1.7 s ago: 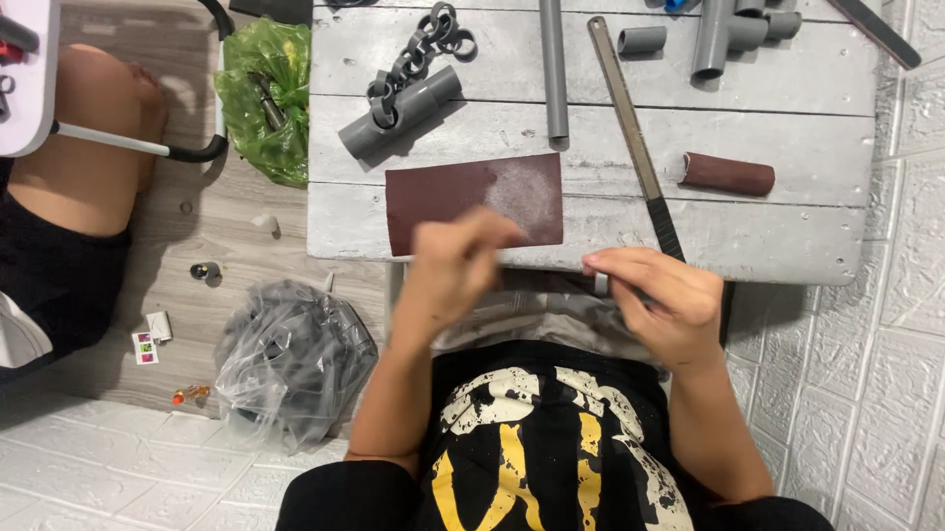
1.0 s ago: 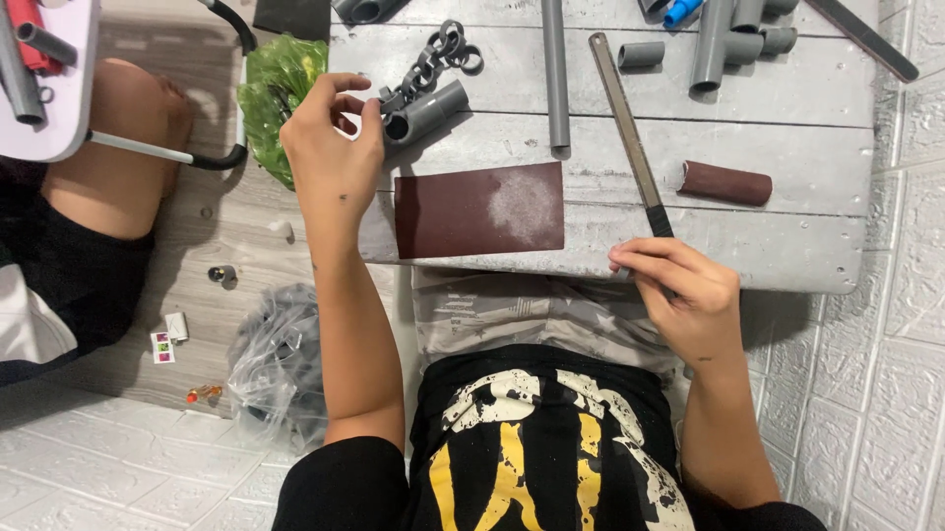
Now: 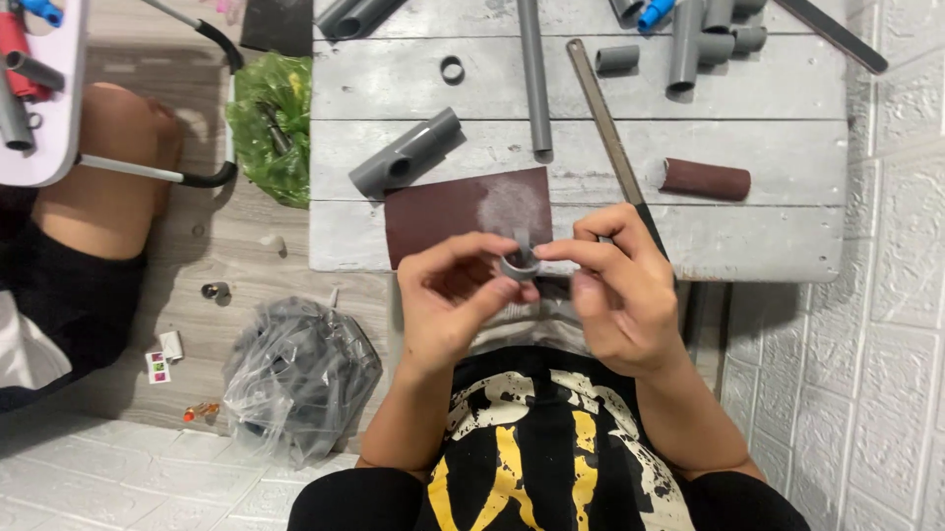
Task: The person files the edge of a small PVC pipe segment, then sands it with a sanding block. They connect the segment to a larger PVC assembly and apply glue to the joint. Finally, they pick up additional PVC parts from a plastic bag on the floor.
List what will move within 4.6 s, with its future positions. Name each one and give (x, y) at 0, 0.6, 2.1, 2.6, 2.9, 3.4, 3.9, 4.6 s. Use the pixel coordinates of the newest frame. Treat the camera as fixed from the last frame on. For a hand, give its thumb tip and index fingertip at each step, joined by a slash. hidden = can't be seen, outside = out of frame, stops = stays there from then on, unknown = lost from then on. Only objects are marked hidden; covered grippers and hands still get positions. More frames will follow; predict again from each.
chain of gray PVC rings: (518, 258) (545, 285) (542, 289) (557, 303) (555, 307) (540, 304) (482, 259) (335, 146)
small gray PVC ring: hidden hidden hidden (640, 254) (634, 278) (626, 306) (621, 327) (593, 321)
left hand: (525, 285)/(518, 243) (550, 308)/(546, 263) (565, 311)/(549, 266) (554, 332)/(560, 264) (576, 320)/(575, 287) (537, 291)/(532, 321) (533, 313)/(548, 304) (356, 85)/(315, 98)
right hand: (580, 262)/(546, 256) (558, 287)/(558, 273) (577, 286)/(571, 282) (575, 277)/(569, 266) (572, 282)/(571, 276) (609, 284)/(609, 287) (606, 334)/(591, 312) (600, 331)/(588, 317)

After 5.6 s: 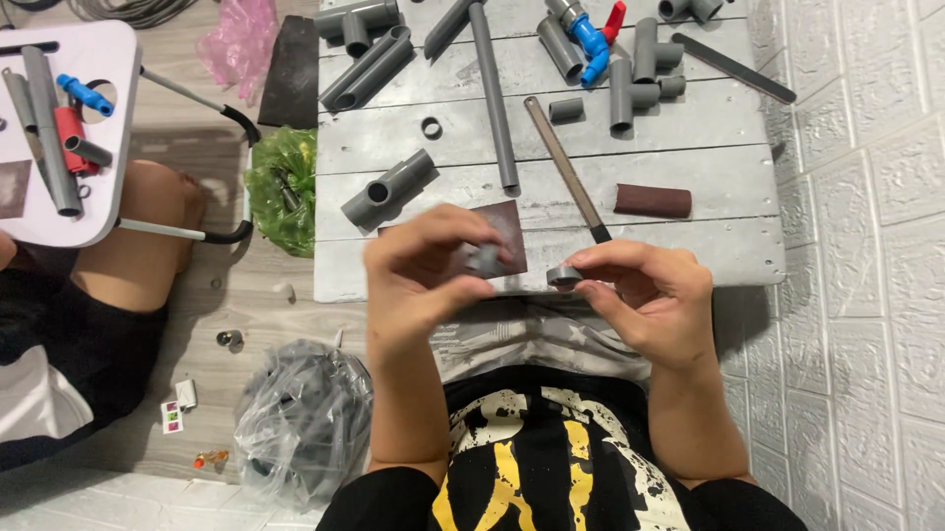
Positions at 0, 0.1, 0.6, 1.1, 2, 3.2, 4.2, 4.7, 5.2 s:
chain of gray PVC rings: (484, 261) (515, 274) (557, 288) (559, 290) (538, 294) (542, 242) (515, 131) hidden hidden
small gray PVC ring: (563, 276) (567, 279) (592, 281) (593, 283) (580, 284) (562, 197) (526, 54) hidden hidden
left hand: (506, 297)/(493, 243) (537, 307)/(525, 251) (575, 320)/(568, 269) (584, 318)/(568, 272) (575, 304)/(562, 275) (559, 228)/(555, 176) unknown
right hand: (580, 282)/(581, 262) (579, 286)/(584, 265) (584, 282)/(594, 271) (598, 272)/(587, 269) (585, 281)/(584, 274) (560, 189)/(560, 173) (536, 29)/(551, 25) (678, 193)/(682, 199) (462, 412)/(454, 408)

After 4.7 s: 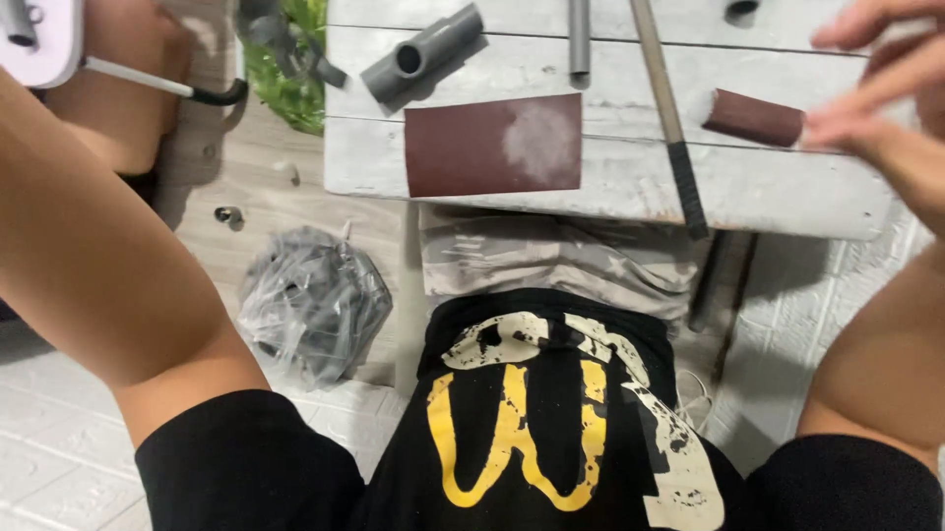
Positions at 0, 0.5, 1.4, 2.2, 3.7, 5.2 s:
chain of gray PVC rings: hidden hidden (180, 234) (520, 170) (619, 181) (615, 182)
small gray PVC ring: hidden hidden (179, 234) (522, 167) (638, 176) (636, 175)
white glue bottle: hidden hidden (297, 185) (672, 222) (717, 181) (704, 170)
right hand: (810, 111)/(813, 121) (485, 336)/(473, 328) (299, 192)/(290, 182) (649, 236)/(658, 212) (723, 183)/(732, 173) (711, 164)/(724, 163)

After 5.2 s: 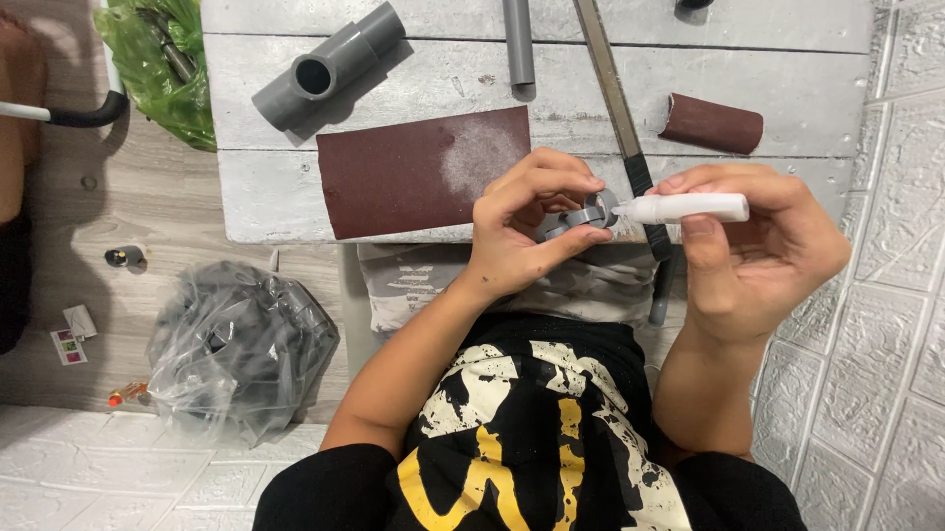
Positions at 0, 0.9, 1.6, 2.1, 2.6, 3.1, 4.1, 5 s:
chain of gray PVC rings: (579, 217) (581, 216) (577, 228) (573, 226) (575, 225) (572, 223) (574, 222) (597, 270)
small gray PVC ring: (602, 208) (604, 209) (598, 221) (595, 220) (596, 217) (593, 214) (597, 214) (623, 256)
white glue bottle: (684, 208) (699, 202) (695, 219) (672, 219) (673, 217) (673, 214) (695, 204) (752, 274)
left hand: (602, 235)/(594, 189) (603, 233)/(595, 187) (602, 240)/(590, 202) (601, 238)/(590, 200) (603, 234)/(590, 196) (603, 233)/(592, 195) (604, 233)/(590, 195) (622, 258)/(622, 221)
right hand: (694, 204)/(704, 197) (713, 200)/(710, 191) (707, 221)/(709, 208) (683, 217)/(690, 209) (680, 217)/(690, 207) (683, 214)/(691, 206) (700, 203)/(698, 195) (764, 286)/(783, 263)

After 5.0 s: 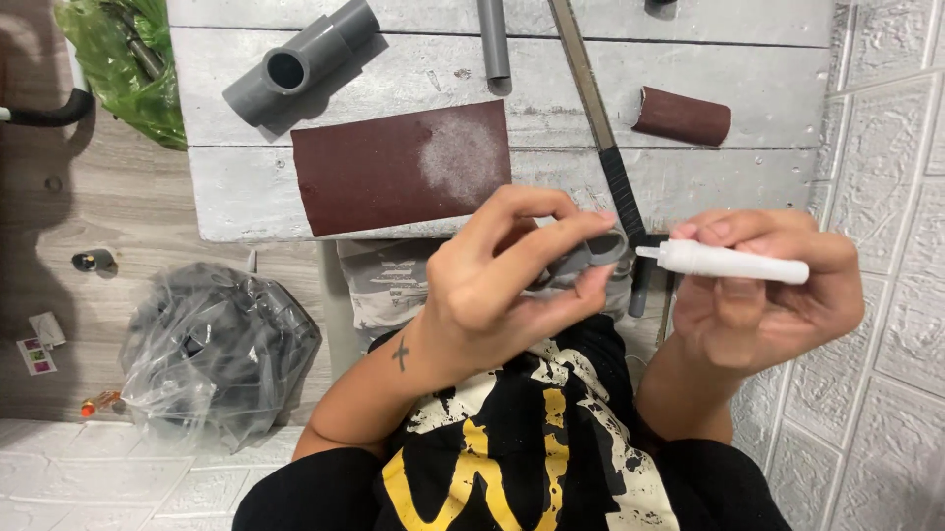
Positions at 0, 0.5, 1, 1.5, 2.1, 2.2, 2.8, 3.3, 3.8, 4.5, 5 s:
chain of gray PVC rings: (579, 263) (562, 259) (626, 244) (659, 237) (655, 227) (650, 227) (634, 221) (604, 207) (434, 252) (407, 279) (416, 308)
small gray PVC ring: (604, 248) (623, 248) hidden hidden hidden hidden hidden (613, 201) (475, 246) (435, 275) (441, 308)
white glue bottle: (727, 263) (731, 272) (727, 271) (758, 276) (746, 267) (753, 264) (740, 260) (760, 247) (677, 273) (596, 292) (592, 295)
left hand: (603, 250)/(602, 213) (606, 255)/(622, 222) (614, 228)/(629, 247) (618, 233)/(642, 263) (609, 230)/(634, 260) (614, 230)/(634, 255) (605, 220)/(626, 243) (585, 214)/(610, 177) (476, 273)/(457, 222) (436, 305)/(416, 250) (432, 336)/(430, 280)
right hand: (738, 273)/(756, 251) (744, 276)/(767, 267) (722, 278)/(747, 263) (749, 265)/(769, 266) (743, 284)/(763, 259) (751, 283)/(767, 260) (740, 278)/(763, 259) (768, 251)/(823, 243) (678, 286)/(689, 269) (596, 300)/(604, 287) (591, 302)/(599, 291)

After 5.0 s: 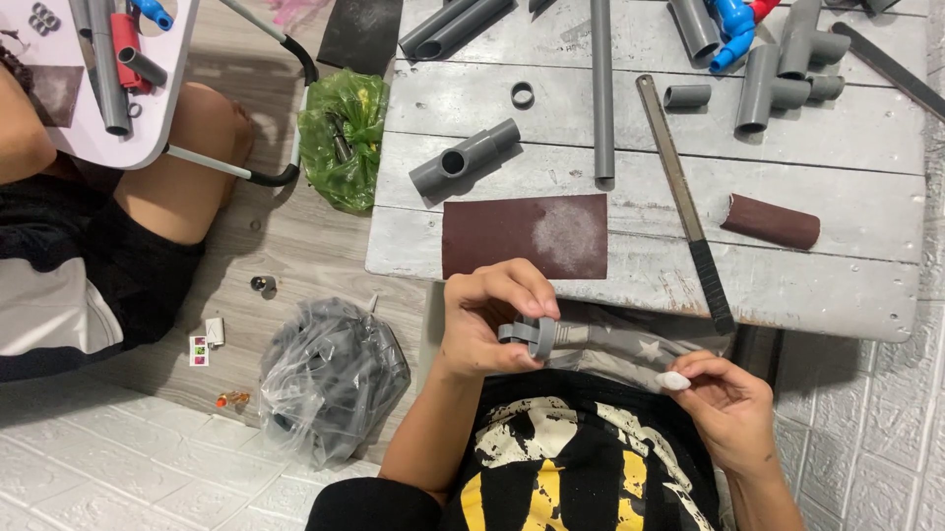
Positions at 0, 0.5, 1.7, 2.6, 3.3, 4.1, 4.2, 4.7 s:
chain of gray PVC rings: (524, 335) (494, 306) (353, 67) (397, 139) (398, 145) (395, 142) (404, 141) (431, 145)
small gray PVC ring: (543, 338) (505, 306) hidden hidden hidden hidden hidden hidden
white glue bottle: (673, 381) (671, 385) (654, 382) (654, 382) stops
gray PVC tee fitting: (464, 159) (464, 159) (464, 159) (464, 159) (463, 159) (471, 152) (485, 153) (555, 159)
left hand: (534, 357)/(538, 316) (498, 323)/(491, 282) (374, 63)/(334, 68) (449, 171)/(439, 150) (452, 173)/(441, 156) (460, 170)/(447, 146) (476, 172)/(461, 147) (536, 177)/(531, 151)
right hand: (673, 387)/(681, 378) (669, 392)/(679, 383) (655, 390)/(664, 379) (653, 388)/(661, 379) stops

